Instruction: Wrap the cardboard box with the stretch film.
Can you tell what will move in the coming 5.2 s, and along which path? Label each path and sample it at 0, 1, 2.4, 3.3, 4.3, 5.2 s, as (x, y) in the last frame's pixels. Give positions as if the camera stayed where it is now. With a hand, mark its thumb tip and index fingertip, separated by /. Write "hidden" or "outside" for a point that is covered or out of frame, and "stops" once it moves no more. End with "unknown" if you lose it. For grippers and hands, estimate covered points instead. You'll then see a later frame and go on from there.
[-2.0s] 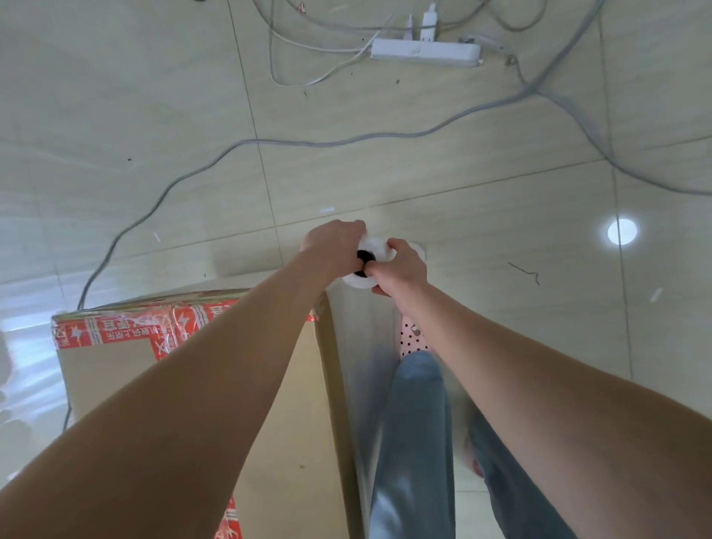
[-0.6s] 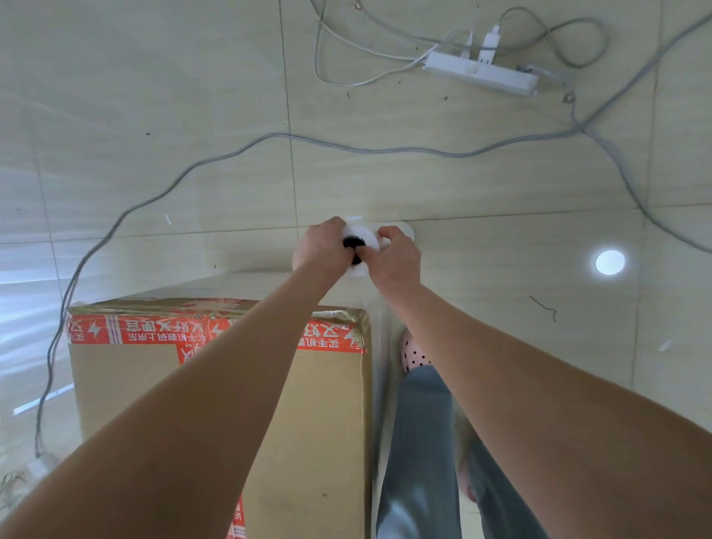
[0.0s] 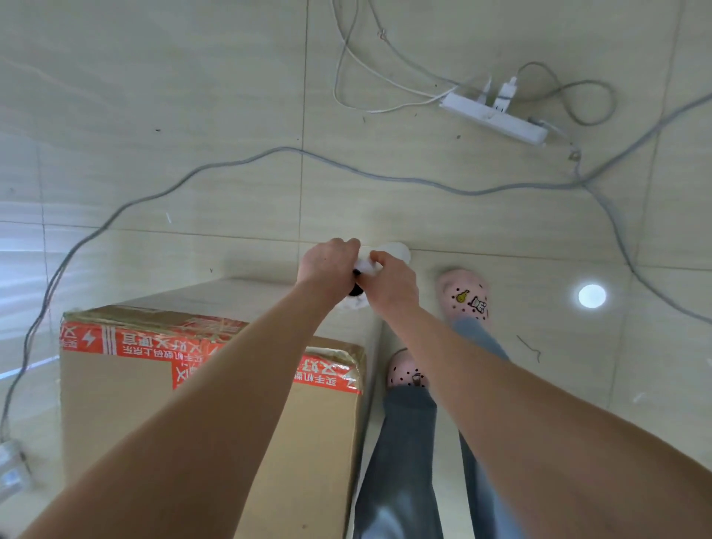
roll of clear stretch film: (359, 280) (336, 242) (299, 230) (223, 226) (173, 224) (126, 222)
left hand: (342, 263)/(345, 253) (318, 231)/(314, 224) (287, 216)/(290, 190) (214, 229)/(204, 235) (161, 226)/(154, 228) (121, 227)/(139, 243)
right hand: (362, 272)/(367, 260) (338, 234)/(344, 216) (295, 225)/(310, 211) (220, 216)/(226, 199) (159, 213)/(187, 195) (117, 204)/(115, 199)

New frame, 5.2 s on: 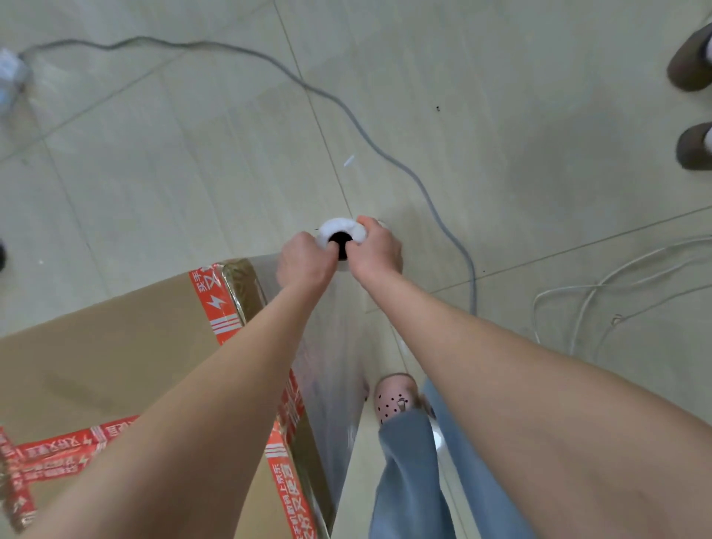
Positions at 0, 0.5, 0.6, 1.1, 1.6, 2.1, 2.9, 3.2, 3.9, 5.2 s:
roll of clear stretch film: (342, 243) (344, 230) (338, 224) (270, 204) (240, 211) (221, 192) (200, 170) (199, 152) (163, 157) (100, 200)
left hand: (333, 242)/(325, 256) (328, 223)/(332, 221) (319, 217)/(322, 216) (257, 205)/(239, 209) (231, 214)/(215, 221) (211, 189)/(202, 196) (188, 176)/(181, 186) (186, 154)/(176, 146) (160, 158)/(144, 154) (87, 207)/(88, 215)
right hand: (357, 240)/(359, 213) (354, 225)/(345, 226) (343, 220)/(346, 209) (277, 206)/(282, 200) (239, 210)/(256, 204) (219, 190)/(239, 167) (199, 156)/(206, 140) (196, 141)/(197, 131) (157, 143)/(156, 137) (86, 189)/(90, 183)

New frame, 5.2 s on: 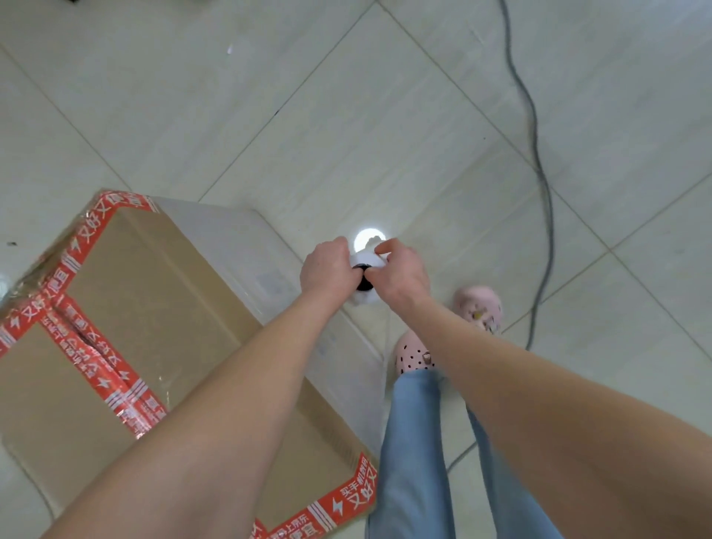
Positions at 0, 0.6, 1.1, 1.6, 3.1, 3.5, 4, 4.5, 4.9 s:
roll of clear stretch film: (365, 276) (357, 250) (282, 212) (261, 212) (173, 160) (187, 169) (151, 158) (120, 163) (107, 163)
left hand: (351, 263)/(342, 258) (344, 231)/(344, 226) (274, 213)/(268, 221) (255, 216)/(244, 218) (159, 157)/(154, 160) (167, 160)/(175, 162) (139, 164)/(143, 166) (120, 170)/(115, 176) (86, 164)/(98, 165)
right hand: (372, 267)/(376, 248) (358, 238)/(358, 224) (291, 201)/(290, 184) (268, 197)/(263, 190) (174, 148)/(187, 134) (189, 165)/(198, 151) (141, 150)/(163, 136) (115, 150)/(125, 135) (103, 154)/(104, 150)

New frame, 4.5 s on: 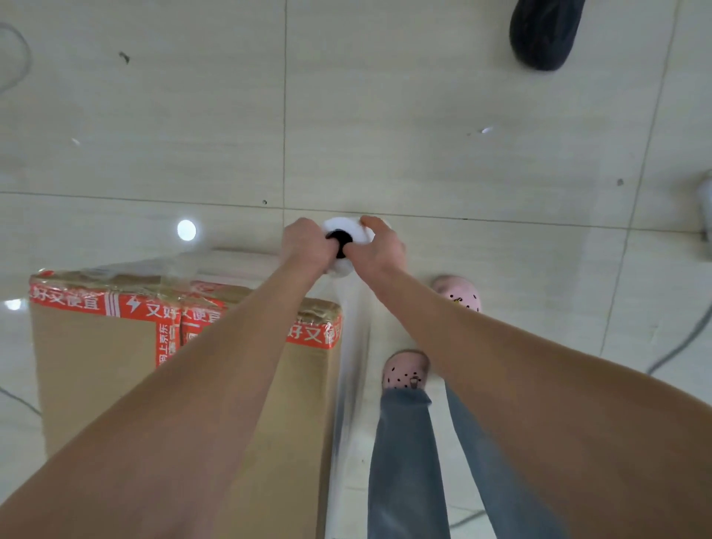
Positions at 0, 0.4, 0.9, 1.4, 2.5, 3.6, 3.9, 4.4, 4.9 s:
roll of clear stretch film: (340, 242) (331, 234) (324, 224) (279, 202) (243, 194) (174, 164) (139, 181) (132, 176) (81, 196)
left hand: (332, 239)/(326, 249) (314, 222)/(318, 219) (301, 212)/(301, 213) (270, 201)/(257, 192) (224, 182)/(222, 172) (163, 170)/(158, 175) (143, 189)/(149, 204) (118, 181)/(118, 178) (80, 200)/(89, 218)
right hand: (352, 243)/(364, 214) (337, 229)/(337, 211) (328, 212)/(324, 198) (289, 191)/(288, 171) (240, 186)/(237, 172) (167, 151)/(174, 136) (126, 163)/(128, 159) (120, 159)/(119, 165) (69, 183)/(74, 174)

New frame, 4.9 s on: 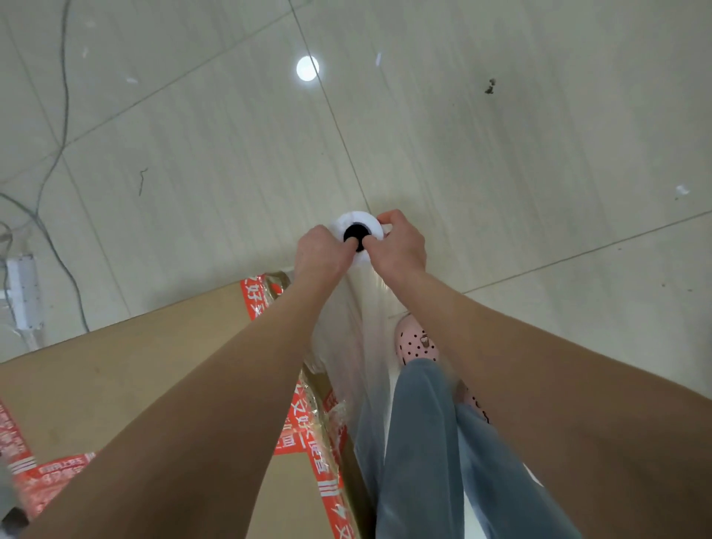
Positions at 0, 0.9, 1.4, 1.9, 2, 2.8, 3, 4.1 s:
roll of clear stretch film: (357, 237) (283, 209) (277, 211) (249, 218) (249, 218) (218, 209) (199, 208) (160, 187)
left hand: (352, 236)/(337, 242) (275, 208)/(267, 214) (266, 208)/(267, 214) (244, 217)/(247, 229) (252, 220)/(250, 236) (209, 212)/(206, 223) (198, 210)/(195, 226) (148, 186)/(141, 184)
right hand: (368, 235)/(376, 219) (289, 204)/(300, 185) (275, 208)/(296, 188) (251, 206)/(259, 185) (250, 206)/(251, 186) (212, 201)/(225, 179) (190, 192)/(197, 178) (152, 174)/(155, 166)

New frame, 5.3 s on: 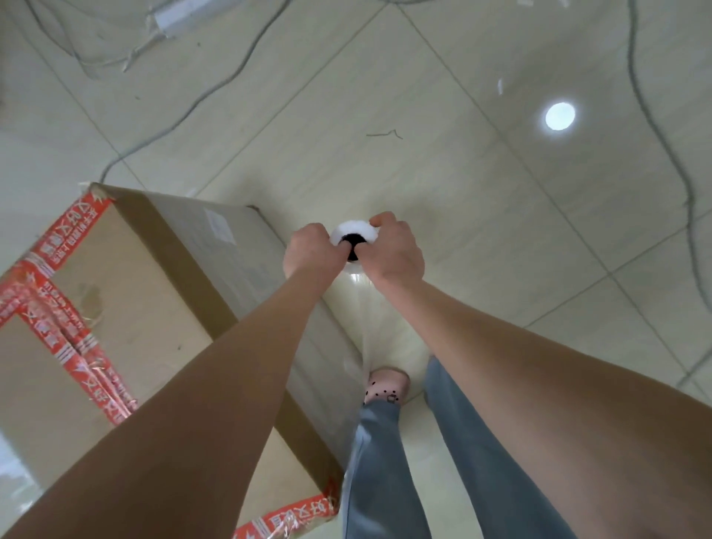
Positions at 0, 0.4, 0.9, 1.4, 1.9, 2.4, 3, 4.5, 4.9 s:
roll of clear stretch film: (354, 246) (342, 241) (300, 215) (284, 204) (241, 179) (234, 176) (192, 140) (140, 149) (131, 155)
left hand: (340, 242)/(329, 248) (328, 236)/(333, 212) (286, 213)/(278, 222) (268, 191)/(269, 187) (235, 179)/(230, 191) (218, 165)/(221, 158) (185, 143)/(180, 153) (137, 155)/(131, 156) (125, 162)/(132, 168)
right hand: (363, 242)/(371, 220) (347, 236)/(349, 223) (303, 207)/(316, 188) (287, 194)/(290, 178) (246, 173)/(256, 159) (238, 166)/(238, 155) (191, 127)/(205, 116) (135, 137)/(147, 130) (118, 142)/(133, 129)

